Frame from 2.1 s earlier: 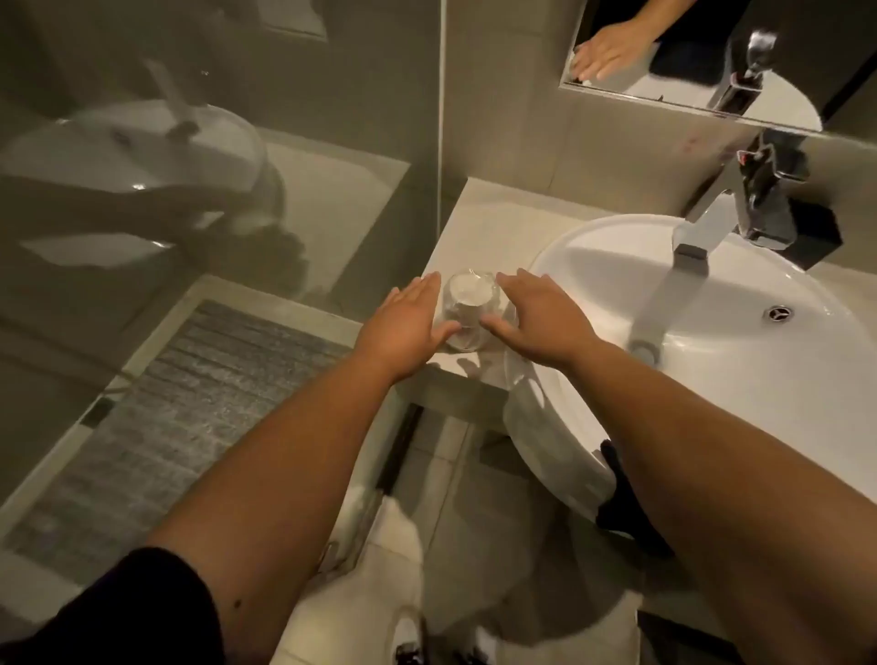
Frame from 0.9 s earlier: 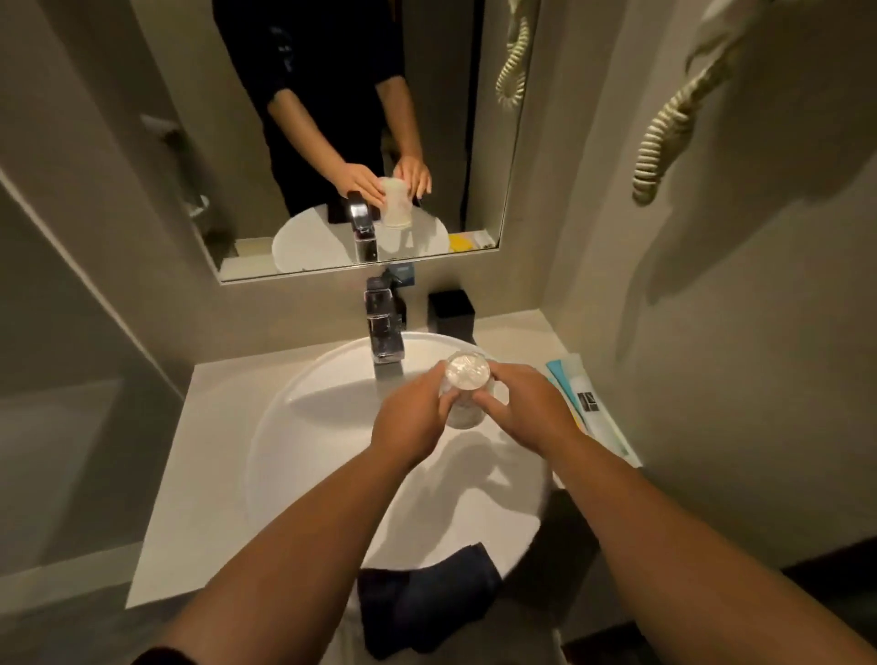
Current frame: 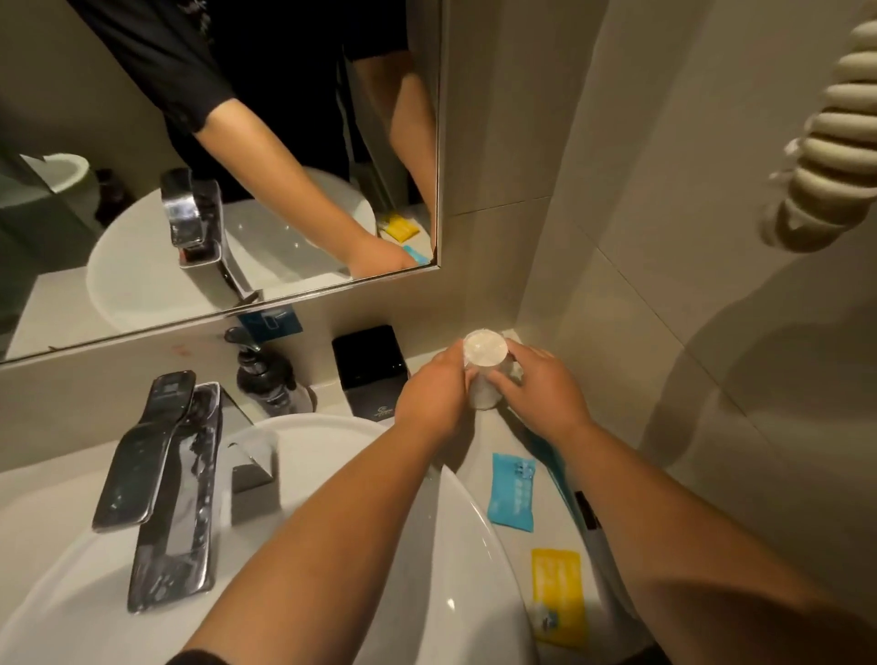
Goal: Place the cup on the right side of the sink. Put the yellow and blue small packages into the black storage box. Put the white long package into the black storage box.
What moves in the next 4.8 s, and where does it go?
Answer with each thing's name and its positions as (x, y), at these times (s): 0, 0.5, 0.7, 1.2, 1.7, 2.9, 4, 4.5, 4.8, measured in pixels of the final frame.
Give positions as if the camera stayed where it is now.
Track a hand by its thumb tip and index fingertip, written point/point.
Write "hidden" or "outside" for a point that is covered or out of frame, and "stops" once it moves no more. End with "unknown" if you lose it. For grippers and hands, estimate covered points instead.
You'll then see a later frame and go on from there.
small yellow packet: (558, 596) (558, 596) (558, 596) (548, 579) (504, 480) (351, 350) (356, 371) stops
small blue packet: (513, 491) (513, 491) (513, 491) (513, 491) (513, 491) (337, 362) (352, 353) stops
long white package: (592, 524) (592, 524) (592, 524) (592, 524) (592, 524) (592, 524) (592, 524) (592, 524) (574, 489)
left hand: (475, 367)/(469, 340) (473, 387)/(463, 364) (448, 465)/(434, 446) (443, 489)/(432, 431) (441, 491)/(433, 430) (440, 489)/(428, 438) stops
right hand: (488, 371)/(499, 342) (492, 379)/(523, 330) (548, 462)/(553, 446) (533, 582)/(559, 538) (505, 487)/(531, 481) (358, 343)/(361, 336) (518, 369)/(504, 382) (577, 512)/(581, 495) (570, 507)/(592, 493)

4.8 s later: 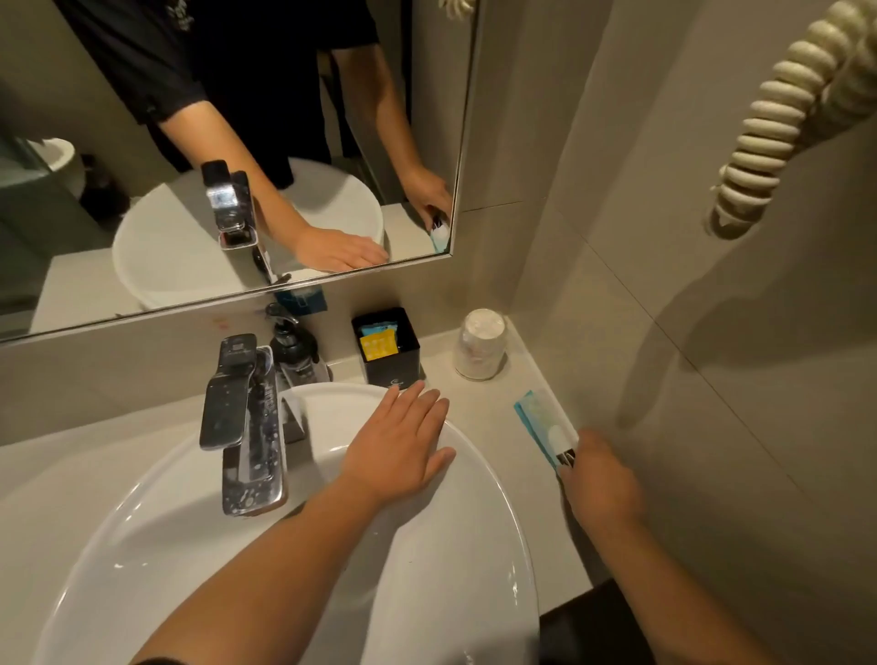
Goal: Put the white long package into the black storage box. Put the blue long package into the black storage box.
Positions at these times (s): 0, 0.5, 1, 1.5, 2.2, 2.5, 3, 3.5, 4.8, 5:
long white package: (562, 447) (571, 456) (568, 417) (389, 286) (381, 320) stops
long blue package: (540, 439) (540, 439) (540, 439) (540, 439) (540, 439) (540, 439) (550, 466) (438, 267) (389, 305) (389, 306)
right hand: (559, 462)/(577, 450) (566, 458)/(578, 470) (561, 403)/(576, 431) (389, 287)/(397, 301) (397, 311)/(407, 299) (537, 386)/(533, 400) (557, 468)/(565, 471) (446, 285)/(448, 297) (404, 328)/(408, 326) (407, 324)/(414, 311)

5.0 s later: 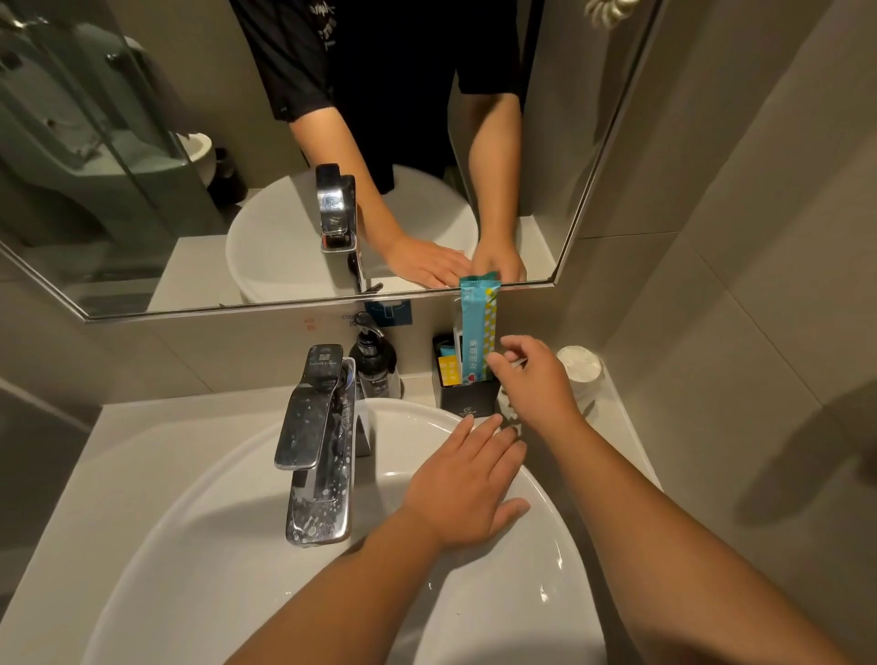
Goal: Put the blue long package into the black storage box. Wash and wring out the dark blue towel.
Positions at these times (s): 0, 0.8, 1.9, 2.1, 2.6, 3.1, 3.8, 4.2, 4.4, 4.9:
left hand: (523, 498)/(514, 445) (472, 550)/(450, 508) outside outside outside outside unknown
right hand: (493, 352)/(501, 337) (531, 545)/(555, 472) outside outside outside outside unknown

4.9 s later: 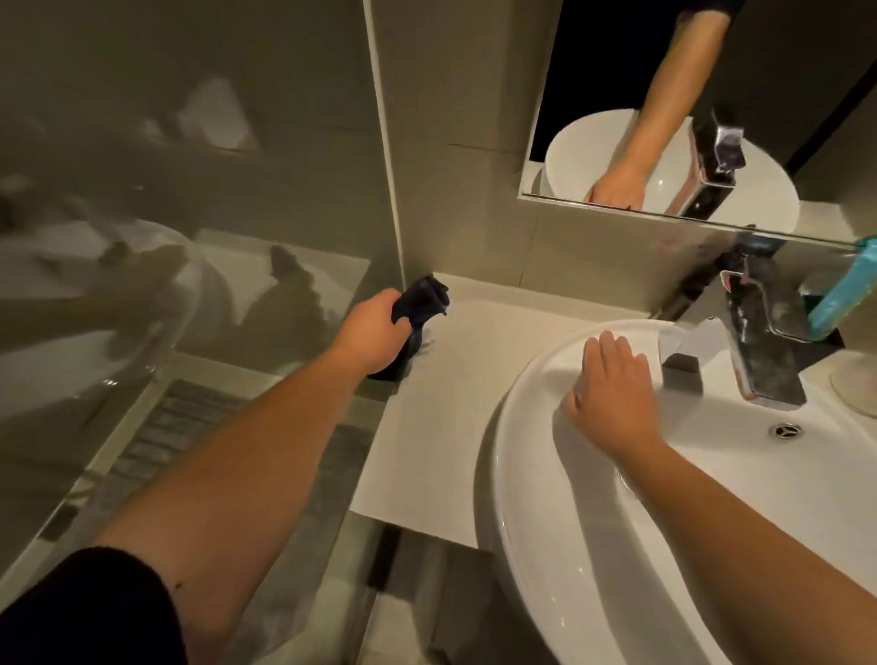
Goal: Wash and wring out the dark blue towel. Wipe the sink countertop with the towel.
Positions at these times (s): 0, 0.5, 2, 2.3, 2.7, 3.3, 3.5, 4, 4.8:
dark blue towel: (414, 321) (455, 302) (412, 468) (437, 276) (484, 309) (419, 504) (420, 536) (425, 575) (534, 313)
left hand: (402, 317)/(403, 313) (440, 317)/(458, 300) (392, 450)/(405, 438) (430, 293)/(440, 288) (482, 327)/(504, 310) (425, 529)/(447, 480) (421, 557)/(441, 508) (411, 545)/(430, 527) (552, 343)/(568, 320)

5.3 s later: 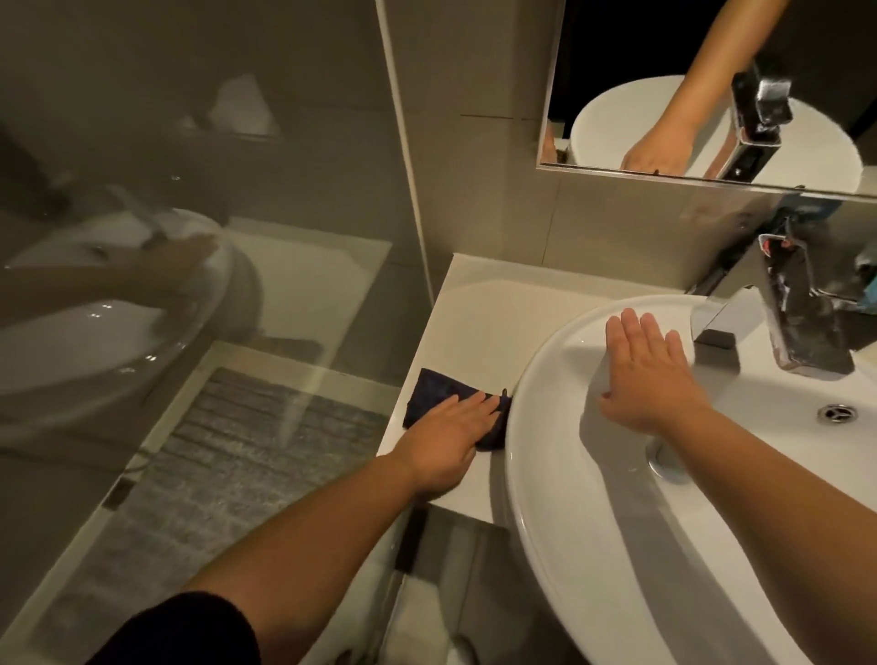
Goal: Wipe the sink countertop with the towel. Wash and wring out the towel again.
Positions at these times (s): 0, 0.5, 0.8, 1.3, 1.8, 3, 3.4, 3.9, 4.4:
dark blue towel: (456, 406) (447, 514) outside outside outside outside outside outside outside
left hand: (467, 434)/(499, 396) (459, 550)/(492, 514) (490, 619)/(516, 622) outside outside/(740, 611) outside/(682, 654) (680, 643)/(657, 622) outside outside
right hand: (602, 390)/(616, 317) (594, 461)/(601, 421) (626, 581)/(612, 595) outside outside outside outside/(841, 662) outside outside

